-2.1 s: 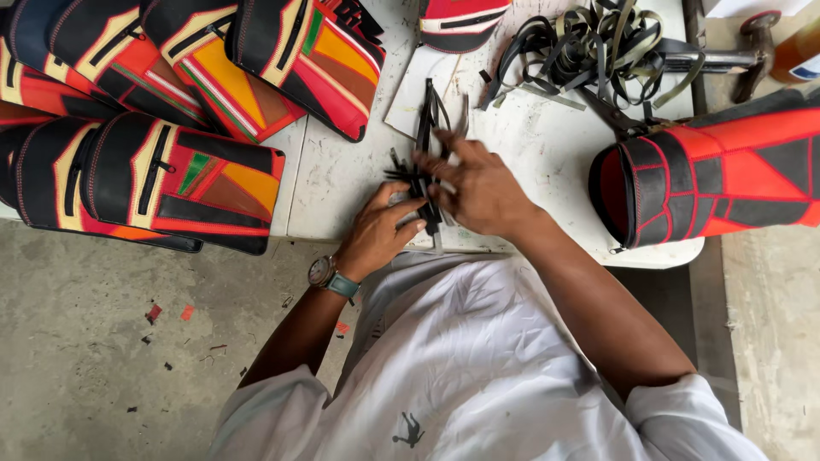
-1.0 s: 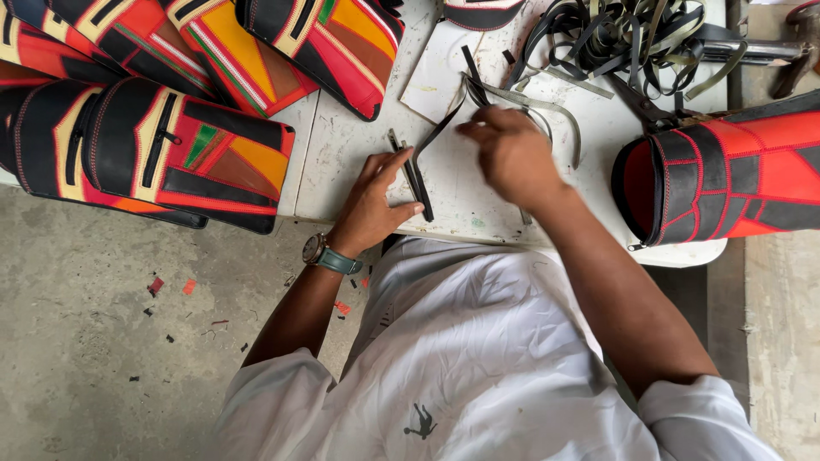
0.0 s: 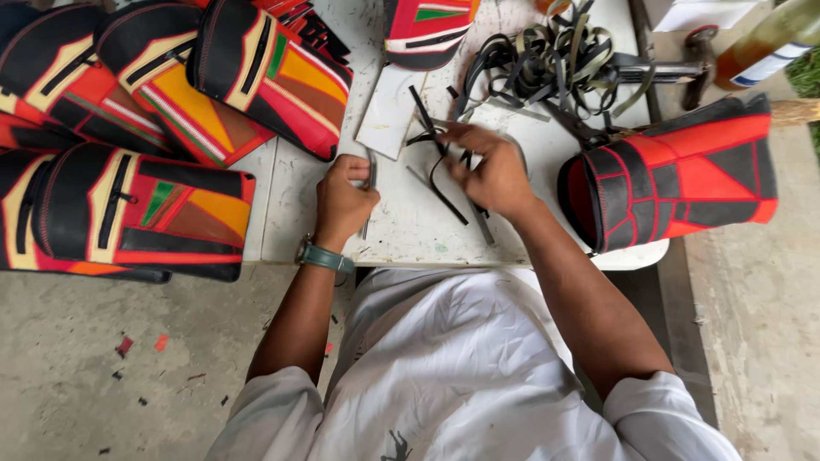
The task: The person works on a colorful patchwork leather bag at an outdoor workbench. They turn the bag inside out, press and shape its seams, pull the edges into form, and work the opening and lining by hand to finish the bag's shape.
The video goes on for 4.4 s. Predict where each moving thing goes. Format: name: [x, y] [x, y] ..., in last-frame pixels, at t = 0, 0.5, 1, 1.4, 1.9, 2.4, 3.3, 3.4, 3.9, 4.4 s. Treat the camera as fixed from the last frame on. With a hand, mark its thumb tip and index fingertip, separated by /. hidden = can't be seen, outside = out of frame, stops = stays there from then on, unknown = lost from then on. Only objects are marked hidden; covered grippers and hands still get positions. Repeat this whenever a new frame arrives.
red and black patchwork leather bag: [669, 179] [669, 179] [669, 179] [669, 179] [669, 179] [669, 179] [669, 179] [669, 179] [669, 179] [731, 203]
short dark leather strip: [372, 182] [442, 157] [442, 175] [437, 170] [525, 178] [552, 173] [606, 164] [616, 166] [703, 188] outside
short black leather strip: [369, 195] [435, 176] [437, 192] [423, 199] [379, 195] stops
left hand: [377, 188]/[367, 162] [439, 184]/[428, 143] [442, 159]/[441, 144] [403, 146]/[406, 143] [375, 170]/[360, 149] [608, 150]/[609, 142] [392, 167]/[387, 170] [388, 166]/[387, 169] [502, 175]/[517, 131] [703, 182]/[770, 153]
right hand: [452, 161]/[442, 138] [447, 157]/[458, 110] [457, 152]/[467, 143] [471, 160]/[485, 158] [559, 155]/[585, 152] [594, 165]/[605, 161] [643, 134]/[670, 117] [654, 134]/[680, 125] [796, 140]/[798, 149] outside

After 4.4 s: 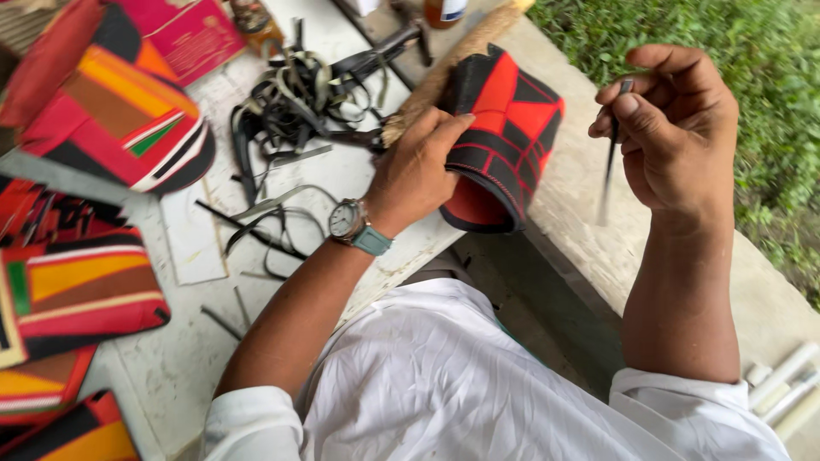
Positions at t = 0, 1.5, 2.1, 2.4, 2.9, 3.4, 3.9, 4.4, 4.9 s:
red and black patchwork leather bag: [502, 138] [530, 109] [541, 103] [556, 106] [552, 103] [565, 111] [564, 106] [539, 122] [531, 137]
short dark leather strip: [612, 151] [624, 215] [607, 181] [606, 219] hidden hidden hidden [529, 245] [592, 170]
left hand: [442, 167]/[464, 122] [468, 155]/[465, 102] [505, 176]/[509, 119] [509, 184]/[507, 127] [485, 172]/[494, 116] [494, 229]/[498, 221] [489, 166]/[494, 123] [447, 161]/[470, 128] [457, 158]/[477, 123]
right hand: [627, 97]/[635, 73] [625, 132]/[598, 122] [611, 207]/[613, 182] [614, 239]/[602, 225] [500, 178]/[504, 173] [501, 162]/[518, 131] [522, 147]/[510, 153] [506, 265]/[512, 257] [595, 176]/[685, 111]

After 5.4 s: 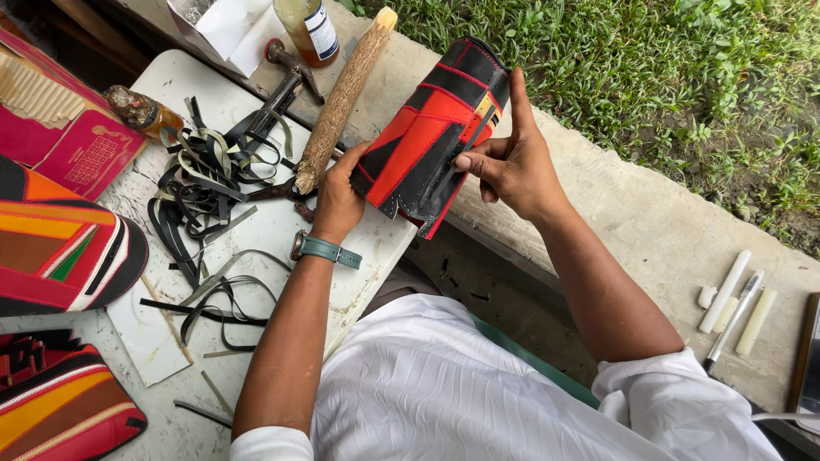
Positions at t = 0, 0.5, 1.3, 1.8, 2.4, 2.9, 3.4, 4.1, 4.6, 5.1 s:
red and black patchwork leather bag: [433, 134] [436, 132] [433, 138] [434, 133] [429, 113] [440, 123] [448, 129] stops
left hand: [372, 174]/[373, 140] [371, 175]/[371, 142] [375, 176]/[375, 143] [368, 175]/[370, 142] [398, 179]/[395, 156] [382, 191]/[378, 169] [405, 229]/[409, 209] [402, 223]/[406, 198] stops
right hand: [462, 158]/[528, 72] [463, 153]/[530, 70] [460, 159]/[525, 75] [461, 151]/[520, 61] [418, 212]/[408, 207] [416, 156]/[440, 112] [415, 146]/[444, 102] [430, 122]/[455, 91] [434, 119]/[457, 93] [431, 134]/[450, 95]

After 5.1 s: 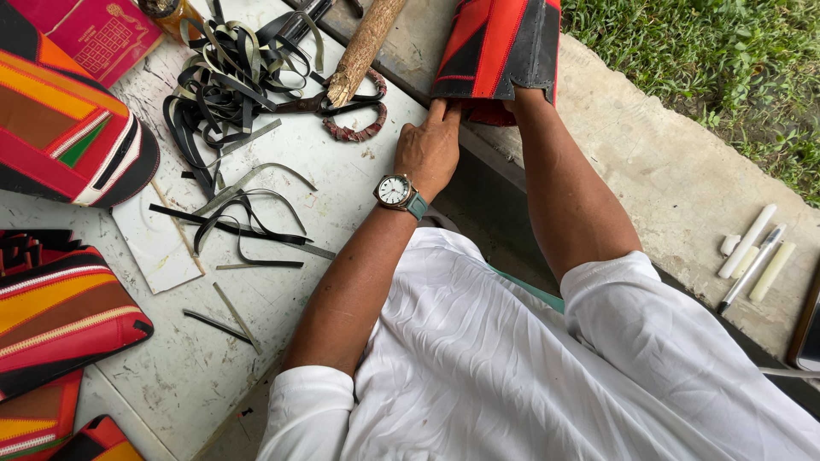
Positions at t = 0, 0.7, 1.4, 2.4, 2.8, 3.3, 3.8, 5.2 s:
red and black patchwork leather bag: [500, 45] [502, 43] [500, 52] [511, 18] [513, 28] [511, 26] [503, 18] [499, 5]
left hand: [446, 133]/[455, 103] [456, 132]/[459, 116] [459, 124]/[457, 124] [470, 56]/[468, 45] [471, 65]/[467, 52] [470, 66]/[467, 53] [453, 69]/[452, 58] [449, 59]/[449, 62]
right hand: [480, 49]/[505, 10] [481, 32]/[512, 9] [476, 35]/[509, 2] outside outside outside [495, 97]/[498, 105] [465, 99]/[467, 85]

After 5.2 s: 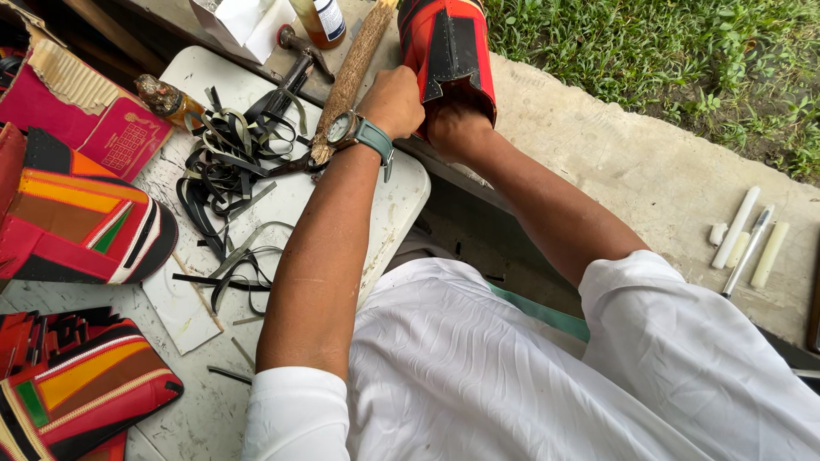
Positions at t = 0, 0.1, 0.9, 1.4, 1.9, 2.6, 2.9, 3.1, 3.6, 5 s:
red and black patchwork leather bag: [446, 51] [447, 50] [446, 56] [448, 56] [446, 56] [451, 63] [451, 60] [445, 57] [447, 59] [448, 68]
left hand: [406, 107]/[408, 109] [407, 106]/[409, 109] [410, 107]/[411, 98] [406, 108]/[407, 104] [405, 103]/[408, 94] [420, 103]/[419, 97] [417, 106]/[416, 100] [410, 103]/[410, 97] stops
right hand: [436, 135]/[437, 122] [435, 132]/[439, 121] [443, 141]/[444, 134] [434, 138]/[437, 130] [429, 143]/[436, 118] [418, 56]/[431, 23] [427, 89]/[432, 65] [446, 143]/[441, 111] [437, 137]/[444, 136] [431, 136]/[432, 105]

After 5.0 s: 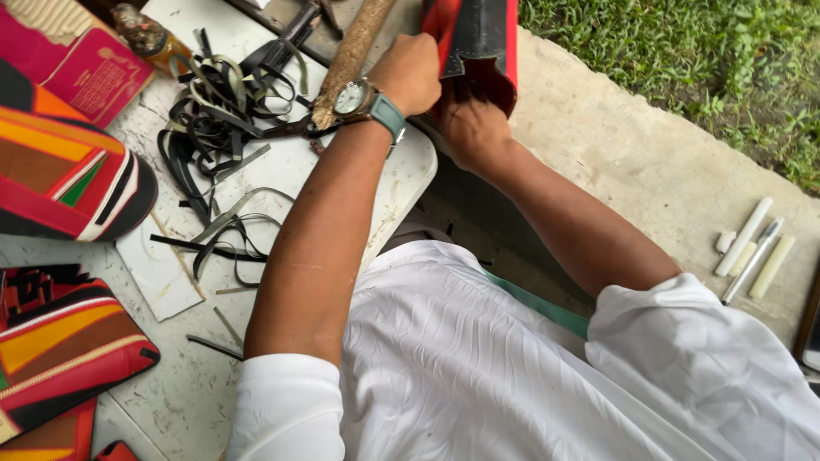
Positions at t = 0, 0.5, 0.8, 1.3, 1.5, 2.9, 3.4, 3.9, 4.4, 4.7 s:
red and black patchwork leather bag: [471, 38] [469, 40] [469, 33] [467, 28] [462, 21] [452, 26] [455, 14] [429, 13] [424, 36] [405, 74]
left hand: [426, 76]/[426, 70] [421, 82]/[424, 73] [421, 79]/[422, 73] [415, 81]/[419, 71] [421, 90]/[417, 74] [414, 97]/[412, 89] [427, 81]/[422, 52] [393, 65]/[399, 29] [255, 130]/[250, 102] [189, 226]/[183, 214]
right hand: [444, 112]/[448, 77] [439, 115]/[447, 100] [438, 109]/[444, 98] [432, 105]/[432, 90] [431, 89]/[431, 68] [483, 135]/[472, 120] [482, 142]/[454, 92] [439, 147]/[415, 105] [428, 147]/[404, 117] [352, 201]/[323, 190]

